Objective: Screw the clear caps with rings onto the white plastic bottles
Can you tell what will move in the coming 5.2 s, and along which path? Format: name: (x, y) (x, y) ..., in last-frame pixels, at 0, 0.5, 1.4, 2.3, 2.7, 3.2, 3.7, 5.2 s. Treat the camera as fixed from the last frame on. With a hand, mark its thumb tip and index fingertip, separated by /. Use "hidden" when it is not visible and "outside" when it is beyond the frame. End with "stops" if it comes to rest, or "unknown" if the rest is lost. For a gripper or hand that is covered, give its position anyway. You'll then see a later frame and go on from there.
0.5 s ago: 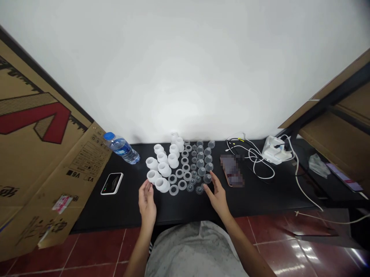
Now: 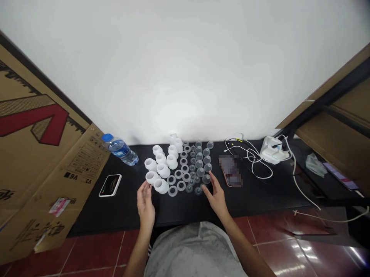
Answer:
translucent screw ring: (172, 191) (172, 191) (172, 191) (176, 197) (180, 201) (180, 201) (185, 196) (192, 200)
clear silicone nipple: (203, 187) (203, 187) (203, 187) (203, 187) (202, 188) (203, 188) (203, 198) (193, 201)
left hand: (148, 189)/(147, 181) (127, 196)/(139, 182) (121, 197)/(136, 183) (177, 205)/(178, 200) (181, 209)/(183, 208) (183, 204)/(182, 207) (188, 201)/(182, 192) (193, 207)/(193, 198)
right hand: (204, 188)/(210, 173) (218, 180)/(215, 172) (225, 188)/(218, 179) (212, 193)/(212, 194) (205, 191)/(203, 186) (205, 190)/(204, 188) (203, 194)/(201, 195) (196, 202)/(199, 205)

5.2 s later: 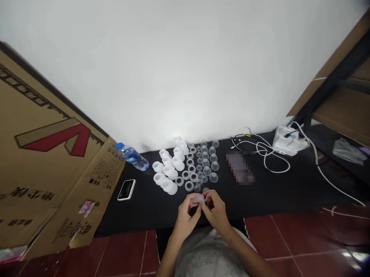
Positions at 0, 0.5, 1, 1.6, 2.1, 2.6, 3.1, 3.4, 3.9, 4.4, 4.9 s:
translucent screw ring: (199, 199) (199, 202) (194, 201) (194, 202) (193, 204) (194, 204) (189, 203) (188, 202) (184, 200) (193, 203) (192, 201)
clear silicone nipple: (201, 199) (199, 202) (194, 202) (194, 203) (193, 205) (194, 205) (191, 205) (190, 204) (188, 204) (193, 205) (194, 203)
left hand: (201, 206)/(201, 197) (196, 203)/(199, 199) (193, 201)/(193, 200) (195, 199)/(191, 202) (195, 198)/(191, 201) (196, 204)/(189, 202) (192, 198)/(190, 198) (191, 198)/(186, 198) (186, 196)/(182, 200) (193, 206)/(195, 197) (188, 203)/(190, 197)
right hand: (205, 202)/(207, 203) (201, 203)/(199, 200) (199, 206)/(195, 203) (200, 207)/(194, 204) (199, 209)/(193, 205) (201, 205)/(196, 202) (198, 208)/(193, 206) (198, 209)/(194, 210) (198, 209)/(194, 211) (196, 207)/(200, 203) (198, 204)/(197, 205)

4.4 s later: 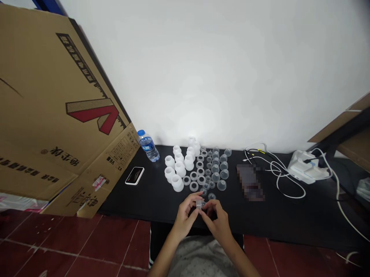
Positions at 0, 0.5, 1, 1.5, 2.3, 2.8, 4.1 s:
translucent screw ring: (199, 205) (198, 203) (200, 199) (206, 195) (201, 197) (200, 199) (200, 201)
clear silicone nipple: (200, 206) (201, 205) (204, 202) (210, 199) (205, 199) (205, 200) (205, 203)
white plastic bottle: (177, 183) (177, 183) (179, 185) (180, 189) (187, 192) (186, 194) (187, 196)
left hand: (199, 207)/(202, 199) (194, 203)/(196, 198) (183, 188)/(175, 183) (181, 195)/(177, 184) (182, 195)/(180, 183) (182, 195)/(180, 184) (183, 197)/(182, 186)
right hand: (201, 210)/(206, 207) (204, 207)/(202, 208) (207, 204)/(204, 204) (214, 200)/(211, 204) (209, 203)/(207, 201) (209, 203)/(206, 202) (211, 201)/(211, 218)

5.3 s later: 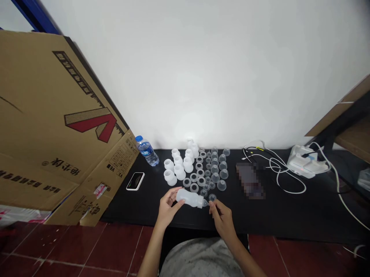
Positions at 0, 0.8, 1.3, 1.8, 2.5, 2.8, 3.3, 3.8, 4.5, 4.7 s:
right hand: (210, 202)/(211, 214) (206, 206)/(204, 205) (206, 207)/(204, 203) (207, 206)/(205, 207) (208, 206)/(206, 205) (209, 205)/(207, 203) (208, 205)/(207, 205) (210, 204)/(210, 208) (212, 202)/(210, 203) (211, 203)/(210, 203)

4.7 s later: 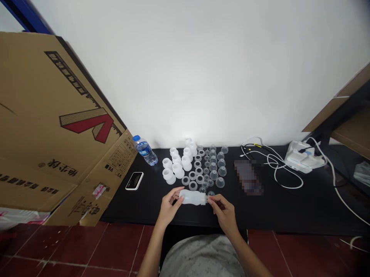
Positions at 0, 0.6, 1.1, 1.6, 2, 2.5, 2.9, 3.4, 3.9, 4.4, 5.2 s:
translucent screw ring: (203, 199) (202, 202) (195, 190) (197, 192) (198, 192) (199, 193) (200, 195) stops
clear silicone nipple: (208, 199) (206, 201) (199, 189) (202, 191) (203, 191) (204, 193) (204, 195) (203, 196) (201, 198) stops
white plastic bottle: (191, 197) (188, 202) (183, 194) (185, 194) (186, 195) (187, 195) (187, 194) stops
clear dome cap: (220, 182) (220, 182) (219, 182) (221, 184) (219, 185) (208, 193) (206, 195) (204, 196) (202, 199) stops
left hand: (183, 197)/(184, 189) (188, 206)/(185, 192) (181, 195)/(180, 189) (183, 196)/(182, 189) (184, 197)/(183, 189) (185, 199)/(183, 189) (184, 199)/(182, 188) (182, 196)/(181, 186) (180, 193)/(175, 191) (178, 193)/(179, 188) (180, 193)/(180, 191)
right hand: (209, 200)/(208, 200) (208, 201)/(208, 203) (220, 183)/(219, 173) (221, 183)/(221, 178) (224, 183)/(225, 184) (213, 196)/(214, 191) (210, 199)/(212, 194) (209, 200)/(209, 195) (205, 204)/(206, 200) (206, 204)/(208, 201) (206, 204)/(210, 207)

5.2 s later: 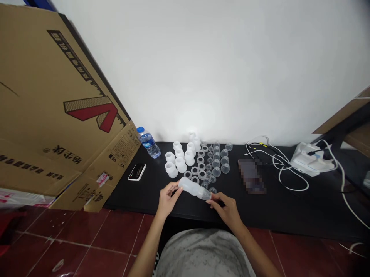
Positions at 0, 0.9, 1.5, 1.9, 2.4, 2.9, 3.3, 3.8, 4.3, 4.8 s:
translucent screw ring: (201, 192) (208, 187) (194, 192) (158, 182) (156, 171) stops
clear silicone nipple: (205, 195) (213, 186) (194, 189) (156, 180) (154, 169) stops
white plastic bottle: (188, 186) (194, 190) (195, 197) (162, 186) (160, 174) stops
clear dome cap: (206, 195) (214, 186) (194, 189) (156, 180) (154, 169) stops
translucent screw ring: (195, 180) (195, 180) (195, 180) (195, 180) (195, 180) (196, 185) (203, 194) (201, 193) (203, 195) (203, 196)
clear silicone nipple: (213, 191) (213, 191) (213, 191) (213, 192) (213, 189) (211, 188) (207, 195) (203, 193) stops
left hand: (182, 187)/(182, 185) (190, 197)/(188, 186) (197, 202)/(192, 193) (169, 190)/(160, 186) (187, 190)/(186, 179) (194, 190)/(196, 190) (202, 200)/(203, 198) (201, 199)/(201, 190) (202, 202)/(204, 193) (204, 203)/(202, 193)
right hand: (208, 200)/(211, 202) (217, 190)/(215, 181) (220, 193)/(216, 186) (209, 190)/(211, 189) (212, 189)/(213, 188) (212, 192)/(209, 186) (209, 198)/(205, 191) (205, 206)/(204, 186) (204, 209)/(202, 188) (203, 212)/(203, 184)

